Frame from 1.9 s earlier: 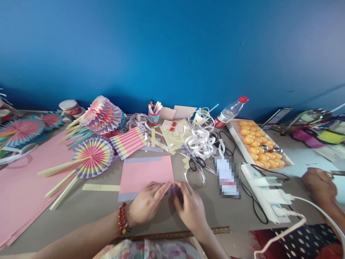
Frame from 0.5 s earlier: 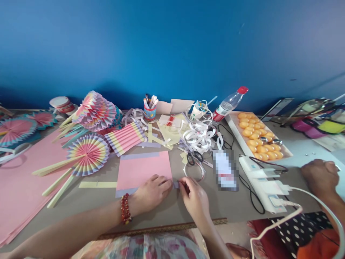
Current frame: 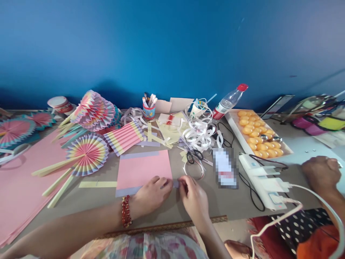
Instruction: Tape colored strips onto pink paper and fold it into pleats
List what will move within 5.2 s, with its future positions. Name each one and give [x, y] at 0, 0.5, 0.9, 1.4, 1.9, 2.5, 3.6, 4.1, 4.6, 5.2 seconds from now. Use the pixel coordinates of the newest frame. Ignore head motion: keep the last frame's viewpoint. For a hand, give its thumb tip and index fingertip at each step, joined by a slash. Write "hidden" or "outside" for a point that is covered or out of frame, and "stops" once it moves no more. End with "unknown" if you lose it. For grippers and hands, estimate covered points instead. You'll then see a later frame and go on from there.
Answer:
pink paper sheet with purple borders: [144, 173] [144, 173] [144, 173] [144, 173] [144, 173] [144, 173] [144, 173] [150, 160] [160, 158] [151, 161]
black-handled scissors: [191, 153] [191, 153] [191, 153] [191, 154] [204, 158] [192, 179] [159, 156] [173, 148] [200, 147] [178, 159]
small purple paper scrap: [176, 183] [185, 190] [160, 207] stops
left hand: [166, 192]/[172, 187] [165, 191]/[171, 186] [165, 190]/[170, 184] [166, 200]/[169, 185] [161, 207]/[167, 193] [161, 212]/[165, 197] [160, 221]/[168, 191] [153, 190]/[159, 189] [135, 165]/[143, 164] [152, 144]/[158, 144]
right hand: [184, 184]/[180, 182] [192, 187]/[188, 186] [187, 169]/[182, 162] [194, 156]/[196, 155] [206, 159]/[207, 161] [191, 183]/[190, 169] [166, 162]/[163, 153] [172, 151]/[172, 146] [205, 150]/[187, 152] [185, 176]/[180, 168]

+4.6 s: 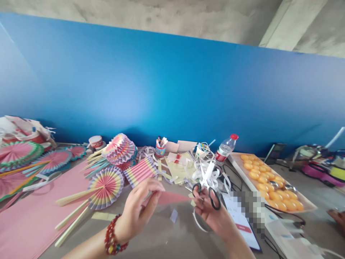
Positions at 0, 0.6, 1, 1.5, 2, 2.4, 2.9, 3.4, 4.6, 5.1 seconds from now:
pink paper sheet with purple borders: [168, 198] [159, 203] [171, 212] [168, 213] [168, 214] [167, 215] [166, 215] [166, 216] [162, 219] [160, 222]
black-handled scissors: [205, 186] [187, 192] [192, 198] [190, 198] [190, 198] [188, 197] [188, 197] [188, 197] [185, 197] [183, 192]
left hand: [156, 194]/[162, 193] [169, 178]/[172, 178] [176, 180]/[178, 181] [178, 180]/[178, 184] [178, 180]/[180, 184] [178, 179]/[179, 183] [178, 178]/[180, 181] [177, 179]/[180, 182] [174, 179]/[171, 186] [172, 179]/[173, 183]
right hand: [210, 189]/[195, 191] [194, 206]/[189, 204] [194, 210]/[191, 208] [196, 211]/[192, 210] [195, 211]/[192, 211] [193, 210]/[191, 211] [192, 209]/[192, 211] [193, 211]/[192, 211] [187, 208]/[190, 210] [184, 203]/[188, 208]

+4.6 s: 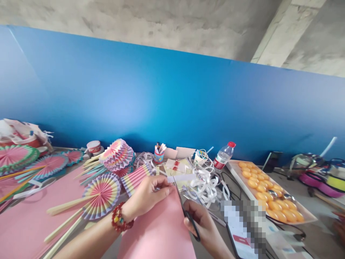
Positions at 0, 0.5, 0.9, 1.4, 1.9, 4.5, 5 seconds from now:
pink paper sheet with purple borders: [160, 230] [157, 233] [144, 201] [140, 245] [139, 248] stops
black-handled scissors: [183, 206] [181, 201] [193, 192] [187, 204] [186, 203] [190, 223] [190, 226]
left hand: [173, 187]/[170, 195] [170, 187]/[171, 191] [144, 199]/[152, 193] outside [166, 190]/[163, 193] unknown
right hand: [185, 218]/[188, 220] [183, 212]/[186, 218] [191, 194]/[197, 202] [187, 207]/[190, 201] [187, 208]/[190, 199] [192, 233]/[196, 238] [178, 227]/[175, 224]

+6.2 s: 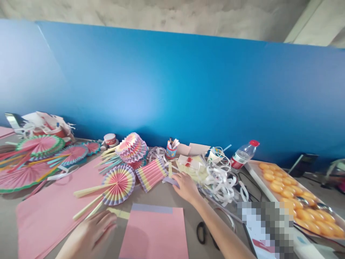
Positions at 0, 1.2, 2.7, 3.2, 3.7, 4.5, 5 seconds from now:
long purple paper strip: [170, 181] [190, 200] [181, 186] [183, 188] [183, 188] [184, 188] hidden
pleated pink paper with striped edges: [151, 173] [149, 170] [150, 170] [152, 169] [154, 176] [149, 147] [151, 155]
left hand: [112, 222]/[119, 221] [142, 167]/[145, 162] [152, 190]/[157, 184] [152, 180]/[152, 168] [147, 166]/[153, 156] [143, 147]/[148, 139] [148, 154]/[154, 148]
right hand: [175, 184]/[172, 178] [201, 208]/[193, 198] [183, 188]/[183, 187] [188, 193]/[185, 187] [188, 194]/[185, 188] [189, 192]/[184, 187] [170, 185]/[167, 182]

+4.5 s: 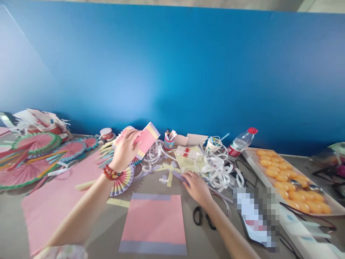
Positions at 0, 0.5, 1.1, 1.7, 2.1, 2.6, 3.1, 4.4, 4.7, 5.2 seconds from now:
short purple paper strip: hidden hidden [156, 169] [181, 189] [185, 209] [192, 224] [189, 215] [177, 208] stops
pleated pink paper with striped edges: [144, 140] [148, 148] [146, 147] [145, 154] stops
left hand: [138, 140]/[143, 132] [144, 147]/[150, 141] [141, 147]/[148, 140] [180, 199]/[180, 200] [181, 213]/[178, 219] [163, 211]/[166, 214] [160, 237]/[167, 229] [164, 219]/[170, 215] [162, 220]/[169, 218] [162, 223]/[169, 218]
right hand: [186, 181]/[182, 177] [167, 176]/[165, 173] [171, 165]/[166, 164] [198, 181]/[190, 176] [193, 212]/[186, 194] [198, 222]/[200, 229] [190, 211]/[191, 214] [178, 205]/[178, 207] stops

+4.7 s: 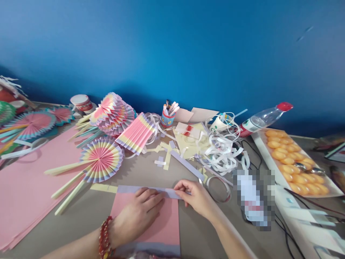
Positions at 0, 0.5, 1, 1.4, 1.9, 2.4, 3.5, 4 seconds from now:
right hand: [176, 191]/[176, 193] [176, 191]/[176, 193] [176, 191]/[175, 193] [180, 192]/[178, 191] [180, 191]/[179, 191] [180, 190]/[179, 191] [185, 203]/[176, 194] [185, 198]/[181, 185]

